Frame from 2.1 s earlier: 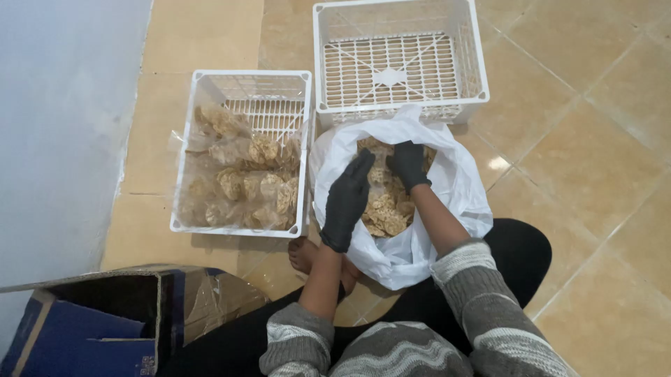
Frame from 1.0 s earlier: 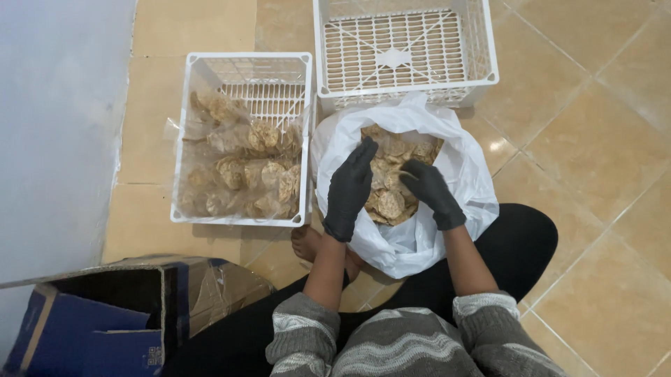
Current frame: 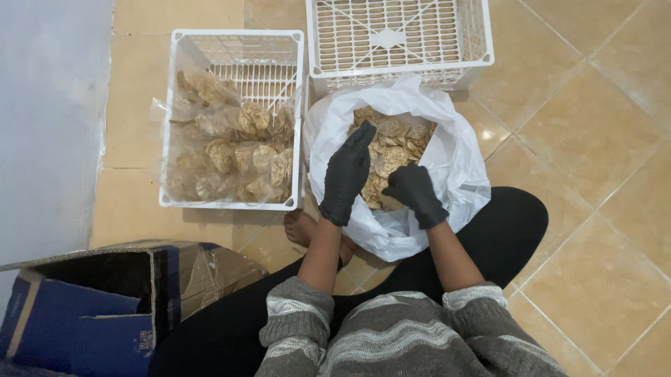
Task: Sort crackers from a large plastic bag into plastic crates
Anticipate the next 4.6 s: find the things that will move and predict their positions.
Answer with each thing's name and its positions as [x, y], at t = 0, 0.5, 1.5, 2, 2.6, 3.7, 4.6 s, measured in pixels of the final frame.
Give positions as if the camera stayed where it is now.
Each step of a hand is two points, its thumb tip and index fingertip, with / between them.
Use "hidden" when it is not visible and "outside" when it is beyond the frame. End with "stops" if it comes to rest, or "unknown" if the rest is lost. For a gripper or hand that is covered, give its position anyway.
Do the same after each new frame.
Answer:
small clear plastic bag: [377, 155] [388, 152] [380, 148] [377, 149] [380, 149] [391, 158] [404, 168]
left hand: [366, 153]/[375, 128] [376, 155]/[383, 129] [390, 159]/[402, 134] [388, 159]/[399, 133] [388, 157]/[400, 134] [384, 152]/[385, 146] [397, 164]/[386, 155]
right hand: [384, 193]/[393, 187] [401, 148]/[410, 154] [404, 157]/[408, 159] [395, 162]/[399, 165] [388, 166]/[390, 160] [396, 166]/[403, 159] [429, 163]/[436, 161]

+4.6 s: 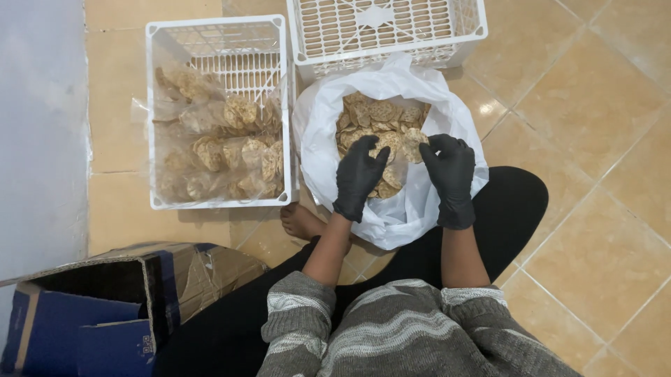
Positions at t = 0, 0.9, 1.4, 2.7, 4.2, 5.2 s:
small clear plastic bag: [396, 153] [402, 162] [410, 162] [405, 141] [378, 149] [393, 161]
round tan cracker: [415, 145] [410, 160] [412, 156] hidden hidden hidden
left hand: [389, 150]/[378, 140] [388, 162]/[389, 147] [408, 160]/[405, 145] [403, 157]/[400, 147] [358, 151]/[371, 149] [380, 158]/[388, 155]
right hand: [422, 145]/[430, 143] [416, 161]/[426, 160] [415, 156]/[422, 153] [407, 160]/[420, 126] [403, 137]/[409, 117] [418, 144]/[423, 136]

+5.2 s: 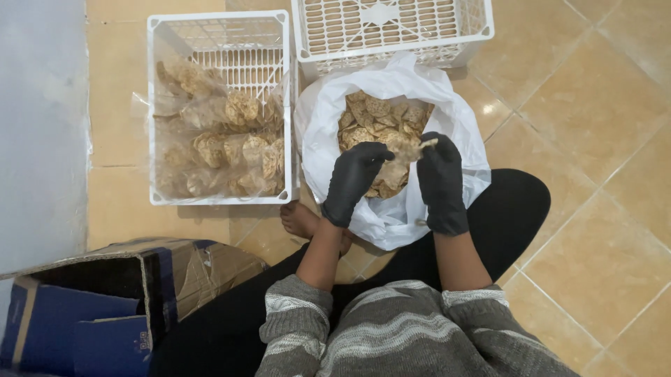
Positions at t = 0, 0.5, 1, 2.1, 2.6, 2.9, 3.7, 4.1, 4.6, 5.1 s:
small clear plastic bag: [396, 162] [390, 164] [391, 162] [382, 161] [383, 167] [385, 172] [382, 167] [386, 163] [383, 169] [381, 165]
round tan cracker: [428, 145] [405, 167] [391, 164] hidden hidden hidden hidden hidden hidden hidden
left hand: [383, 159]/[391, 156] [390, 165]/[395, 139] [387, 167]/[398, 143] [365, 162]/[376, 150] [371, 160]/[381, 146] [373, 164]/[387, 153] [365, 162]/[378, 148] [373, 161]/[386, 146] [373, 166]/[384, 154] [369, 163]/[381, 151]
right hand: [422, 146]/[427, 138] [407, 165]/[398, 160] [412, 170]/[406, 168] [409, 165]/[411, 159] [380, 186]/[387, 156] [380, 174]/[387, 151] [391, 170]/[389, 158] [408, 142]/[404, 126] [409, 139]/[412, 123] [414, 145]/[416, 126]

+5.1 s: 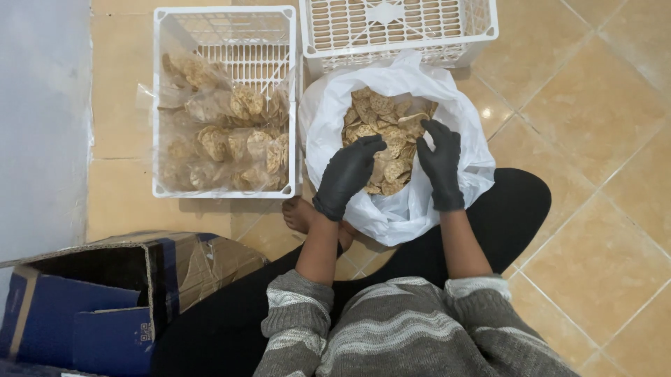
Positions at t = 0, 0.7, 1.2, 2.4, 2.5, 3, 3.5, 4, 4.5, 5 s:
small clear plastic bag: [386, 159] [390, 164] [387, 172] [391, 131] [389, 137] [381, 153] [373, 155] [381, 154] [372, 149] [327, 143]
round tan cracker: [413, 119] [395, 158] hidden hidden hidden hidden hidden hidden hidden hidden
left hand: [374, 157]/[386, 145] [377, 160]/[394, 145] [386, 163]/[401, 149] [356, 129]/[361, 136] [344, 131]/[373, 132] [351, 131]/[350, 120] [328, 127]/[335, 114] [349, 123]/[357, 116] [334, 128]/[347, 125] [291, 117]/[318, 108]
right hand: [418, 141]/[421, 122] [409, 178]/[404, 161] [388, 188]/[390, 161] [417, 154]/[416, 141] [411, 164]/[409, 158] [380, 181]/[393, 158] [371, 185]/[371, 167] [382, 175]/[386, 150] [387, 187]/[388, 177] [401, 148]/[403, 133]

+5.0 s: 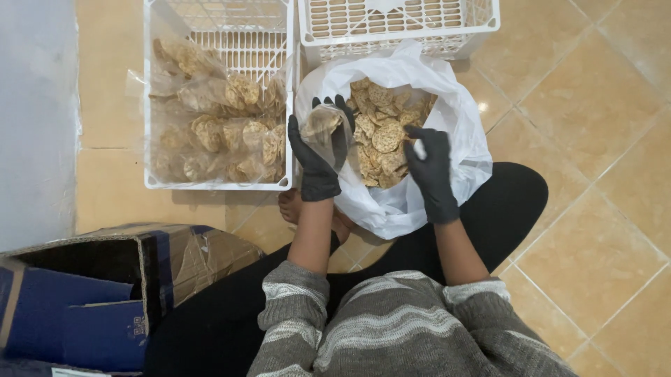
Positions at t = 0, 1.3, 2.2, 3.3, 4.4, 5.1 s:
small clear plastic bag: [327, 134] [344, 133] [358, 139] [360, 127] [354, 117] [372, 117]
round tan cracker: [388, 136] [420, 123] [340, 132] [344, 136] hidden hidden
left hand: [291, 107]/[319, 98] [291, 122]/[315, 108] [305, 122]/[324, 108] [310, 120]/[331, 117] [314, 122]/[329, 122] [327, 113]/[340, 119]
right hand: [403, 141]/[405, 126] [430, 123]/[445, 125] [389, 149]/[393, 145] [420, 132]/[424, 122] [373, 93]/[388, 78] [441, 114]/[449, 101]

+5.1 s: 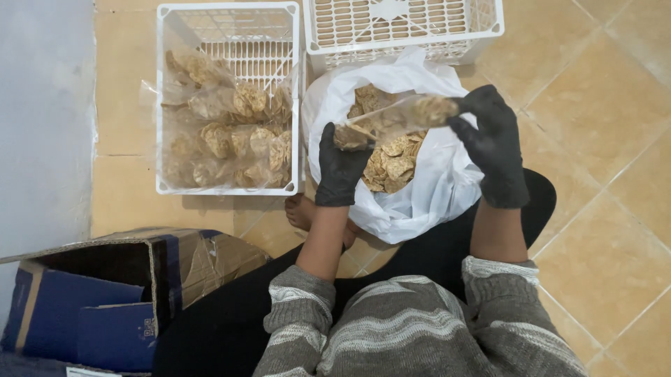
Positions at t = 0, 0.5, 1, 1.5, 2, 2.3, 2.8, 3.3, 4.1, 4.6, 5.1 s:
small clear plastic bag: [377, 123] [383, 132] [384, 131] [373, 145] [364, 149] [346, 148] [346, 149] [356, 146] [358, 140] [370, 147] [367, 149]
round tan cracker: [433, 110] [397, 136] [381, 132] [367, 144] [352, 145] [339, 145] [339, 146] [343, 144] [342, 140] hidden hidden
round tan cracker: hidden hidden hidden hidden hidden hidden hidden hidden [428, 151] [375, 150] [352, 148]
left hand: [333, 119]/[346, 125] [338, 116]/[348, 124] [345, 118]/[353, 121] [331, 119]/[346, 111] [322, 125]/[339, 112] [306, 128]/[327, 115] [308, 127]/[333, 116] [309, 124]/[339, 115] [307, 124]/[335, 116] [324, 125]/[342, 119] [313, 128]/[331, 124]
right hand: [446, 120]/[454, 106] [420, 141]/[422, 134] [402, 143]/[410, 130] [387, 172]/[393, 164] [389, 164]/[391, 163] [441, 132]/[439, 127] [398, 148]/[404, 135] [404, 145]/[396, 134] [438, 148]/[455, 147] [395, 155]/[409, 159] [410, 147]/[411, 145]

